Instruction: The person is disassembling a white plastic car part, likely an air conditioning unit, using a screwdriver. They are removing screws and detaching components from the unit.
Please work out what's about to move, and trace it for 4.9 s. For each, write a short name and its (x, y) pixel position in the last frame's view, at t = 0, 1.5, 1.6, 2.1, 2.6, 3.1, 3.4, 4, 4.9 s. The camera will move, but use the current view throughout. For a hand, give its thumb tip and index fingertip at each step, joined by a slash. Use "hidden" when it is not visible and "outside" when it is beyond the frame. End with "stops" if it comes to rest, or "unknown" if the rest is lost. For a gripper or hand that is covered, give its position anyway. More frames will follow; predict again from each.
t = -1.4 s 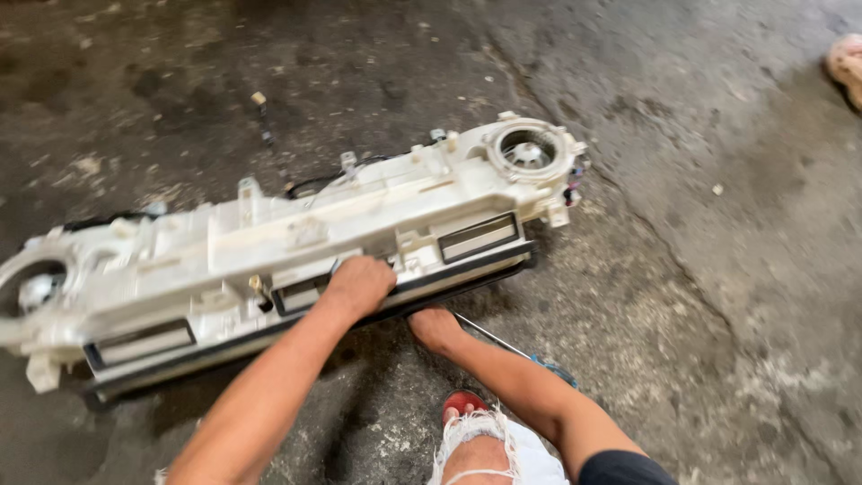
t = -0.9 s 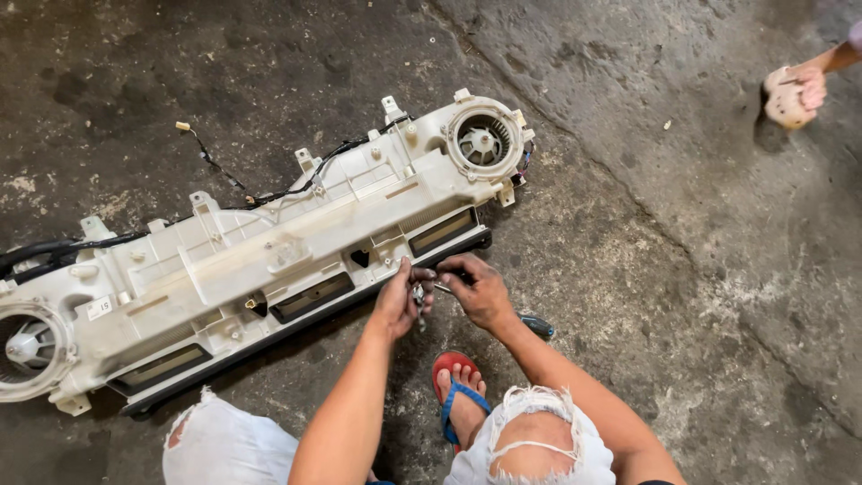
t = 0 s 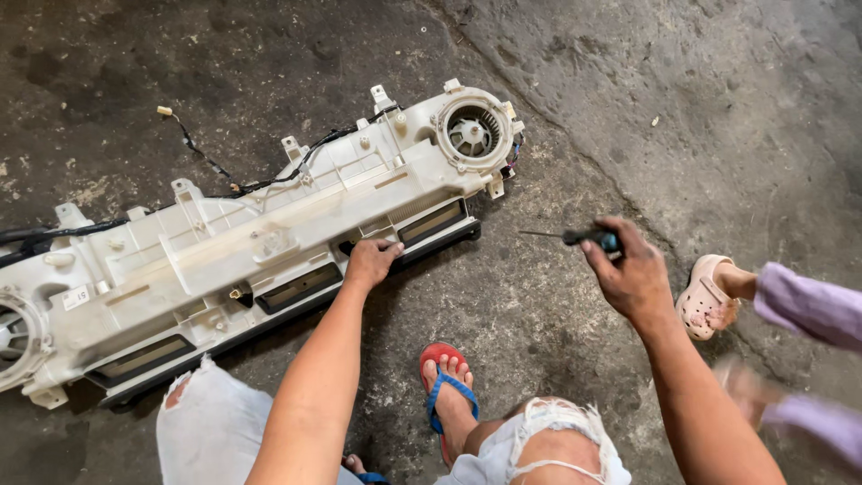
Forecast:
black and blue screwdriver: (574, 237) (515, 190) (510, 193) (507, 181) (477, 198) (443, 218) hidden hidden hidden
left hand: (402, 246)/(393, 250) (409, 243)/(405, 242) (410, 239)/(404, 239) (409, 224)/(400, 221) (356, 241)/(364, 241) (425, 217)/(414, 208) (410, 212)/(402, 205) (451, 196)/(442, 187) (459, 200)/(461, 195)
right hand: (584, 245)/(599, 224) (511, 190)/(534, 175) (513, 188)/(537, 186) (514, 179)/(512, 167) (463, 184)/(457, 150) (436, 209)/(406, 190) (411, 202)/(397, 179) (456, 188)/(453, 155) (456, 189)/(467, 150)

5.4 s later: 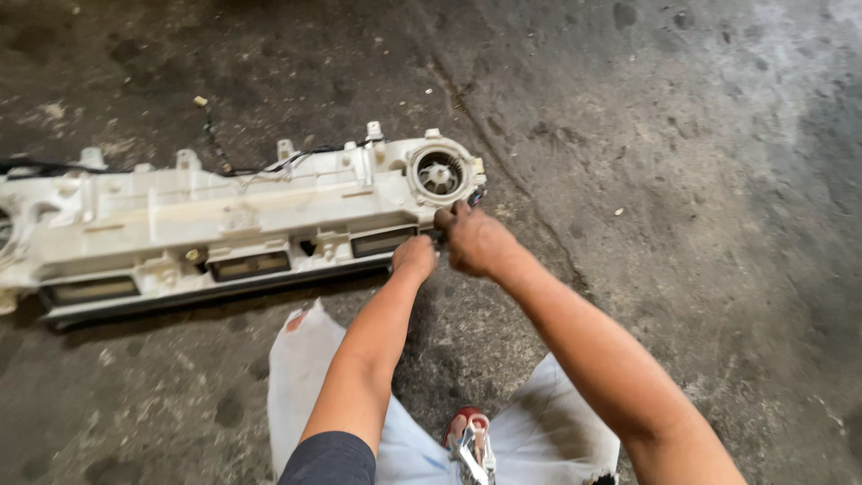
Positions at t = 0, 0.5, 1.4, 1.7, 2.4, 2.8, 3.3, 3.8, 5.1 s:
black and blue screwdriver: (436, 234) (446, 241) (480, 206) (481, 209) (479, 211) (465, 214) (477, 196) stops
left hand: (440, 252)/(429, 250) (430, 253)/(425, 249) (400, 184)/(396, 189) (356, 217)/(343, 185) (358, 228)/(345, 192) (356, 227)/(346, 191) (360, 231)/(351, 195) stops
right hand: (444, 244)/(445, 218) (454, 248)/(449, 229) (484, 209)/(485, 197) (485, 212)/(486, 199) (484, 215)/(485, 202) (479, 207)/(454, 210) (473, 192)/(469, 183) (474, 190)/(466, 169) (475, 188)/(469, 172)

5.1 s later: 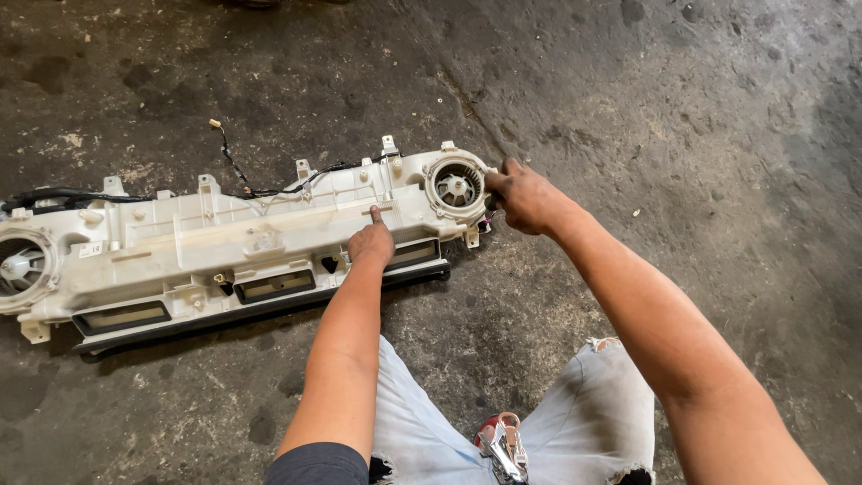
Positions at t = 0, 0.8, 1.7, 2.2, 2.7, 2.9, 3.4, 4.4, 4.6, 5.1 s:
black and blue screwdriver: (492, 202) (509, 198) (506, 208) (501, 210) (508, 222) (516, 231) (512, 233) (526, 222) (525, 222) (534, 220)
left hand: (379, 238)/(368, 203) (380, 237)/(369, 203) (380, 237)/(364, 202) (473, 229)/(470, 233) (467, 231)/(457, 232) (472, 223)/(465, 225) (469, 222)/(456, 227) (455, 212)/(453, 225) stops
right hand: (489, 196)/(483, 180) (506, 196)/(525, 173) (510, 214)/(506, 183) (499, 207)/(501, 189) (504, 231)/(517, 202) (517, 230)/(537, 204) (506, 233)/(515, 201) (538, 215)/(556, 182) (538, 215)/(557, 182) (550, 213)/(571, 183)

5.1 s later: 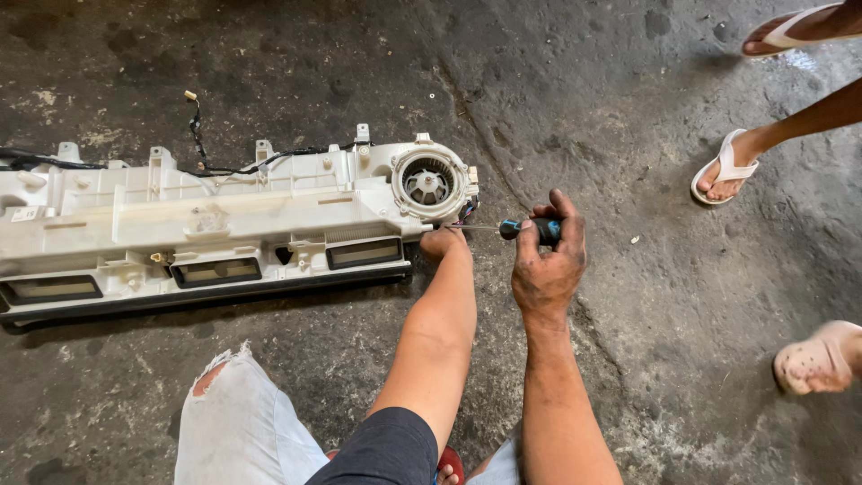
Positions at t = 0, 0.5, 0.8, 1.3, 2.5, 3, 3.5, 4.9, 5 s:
white plastic car air conditioning unit: (206, 220) (206, 220) (205, 221) (205, 241) (193, 255) stops
black and blue screwdriver: (512, 229) (553, 232) (549, 233) (558, 236) (417, 274) (421, 277) (419, 298) (399, 284) (403, 277)
left hand: (444, 213)/(443, 225) (417, 246)/(428, 249) (445, 190)/(449, 189) (423, 275)/(422, 272) (425, 293)/(425, 282) (428, 301)/(426, 295) (402, 276)/(400, 279) (419, 316)/(423, 307) (419, 314)/(423, 306)
right hand: (530, 224)/(556, 193) (579, 222)/(608, 194) (577, 221)/(603, 193) (584, 223)/(609, 193) (414, 275)/(414, 251) (422, 274)/(425, 256) (417, 307)/(427, 290) (403, 289)/(403, 277) (404, 283)/(405, 268)

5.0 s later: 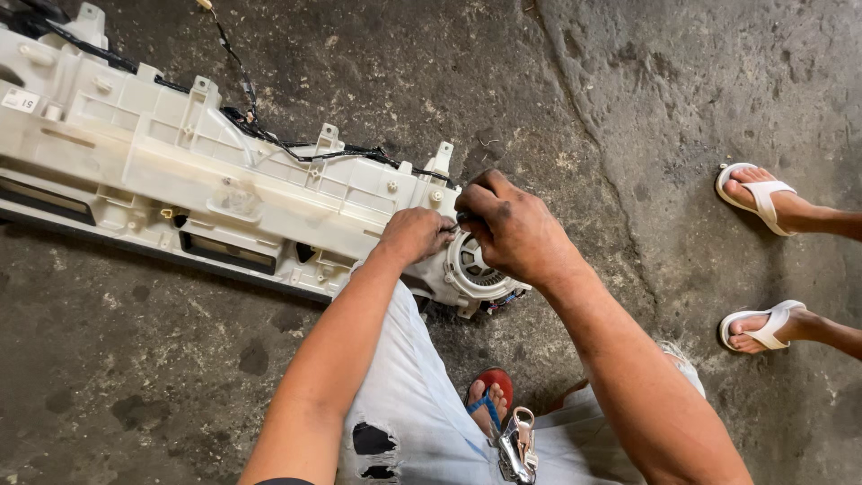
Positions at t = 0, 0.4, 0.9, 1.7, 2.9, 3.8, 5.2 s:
black and blue screwdriver: (465, 218) (466, 230) (474, 223) hidden (448, 202) (448, 196) hidden
left hand: (452, 239)/(455, 230) (444, 237)/(447, 230) (445, 233)/(444, 226) (443, 203)/(441, 202) (441, 194)/(433, 191) (440, 193)/(433, 189) (432, 203)/(429, 201)
right hand: (466, 225)/(466, 209) (473, 243)/(470, 224) (470, 238)/(499, 230) (458, 201)/(470, 162) (451, 206)/(430, 178) (459, 199)/(438, 181) (457, 211)/(434, 173)

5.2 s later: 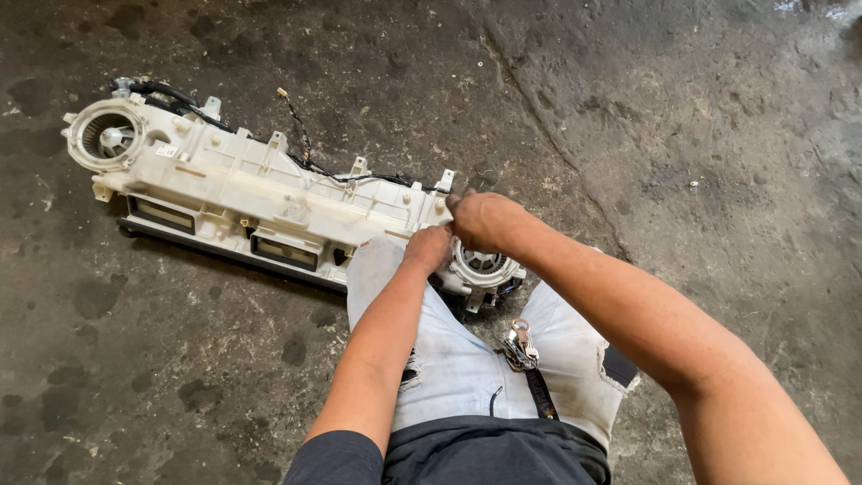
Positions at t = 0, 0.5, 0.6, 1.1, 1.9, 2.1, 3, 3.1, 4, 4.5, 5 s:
white plastic car air conditioning unit: (292, 210) (292, 210) (292, 210) (292, 210) (292, 210) (292, 210) (292, 210) (292, 210) (302, 215) (273, 227) (254, 245)
black and blue screwdriver: hidden hidden hidden hidden (465, 211) (478, 201) (652, 200) (723, 182) (602, 262) (561, 244) (493, 204)
left hand: (451, 241)/(448, 240) (457, 235)/(449, 232) (454, 236)/(447, 231) (451, 227)/(447, 222) (424, 197)/(428, 208) (425, 197)/(429, 209) (397, 198)/(406, 206) (387, 204)/(397, 207) (458, 274)/(455, 256) (446, 320)/(449, 305) (304, 309)/(301, 309)
right hand: (465, 229)/(446, 202) (461, 231)/(453, 197) (463, 230)/(452, 197) (458, 221)/(451, 196) (485, 220)/(460, 193) (500, 202)/(479, 190) (694, 213)/(725, 191) (772, 239)/(805, 224) (622, 271)/(639, 260) (580, 255)/(593, 241) (479, 201)/(479, 187)

